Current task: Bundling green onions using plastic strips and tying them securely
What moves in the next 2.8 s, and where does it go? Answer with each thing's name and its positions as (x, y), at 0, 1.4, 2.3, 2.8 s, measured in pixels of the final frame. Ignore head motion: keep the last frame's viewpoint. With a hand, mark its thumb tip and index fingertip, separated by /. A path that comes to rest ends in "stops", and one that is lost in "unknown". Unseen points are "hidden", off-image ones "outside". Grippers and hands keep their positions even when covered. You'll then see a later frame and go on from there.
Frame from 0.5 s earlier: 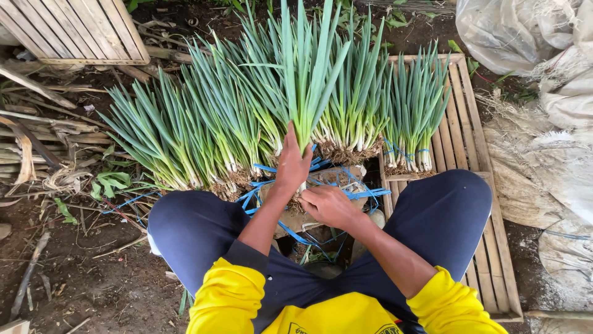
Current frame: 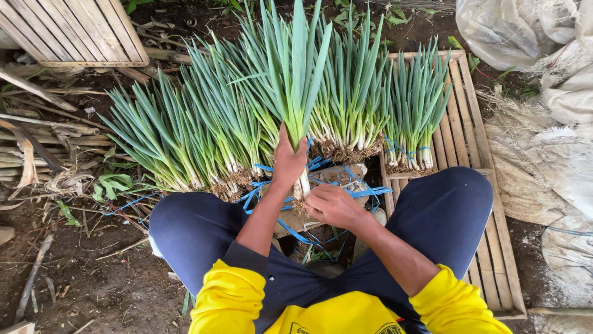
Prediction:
bunch of green onions: (296, 107) (295, 97) (269, 98) (279, 101)
left hand: (301, 137)/(282, 121) (303, 137)/(279, 109) (277, 123)/(270, 113) (292, 129)/(274, 110)
right hand: (302, 203)/(316, 206) (307, 194)/(307, 191) (296, 210)/(314, 219) (314, 206)/(324, 207)

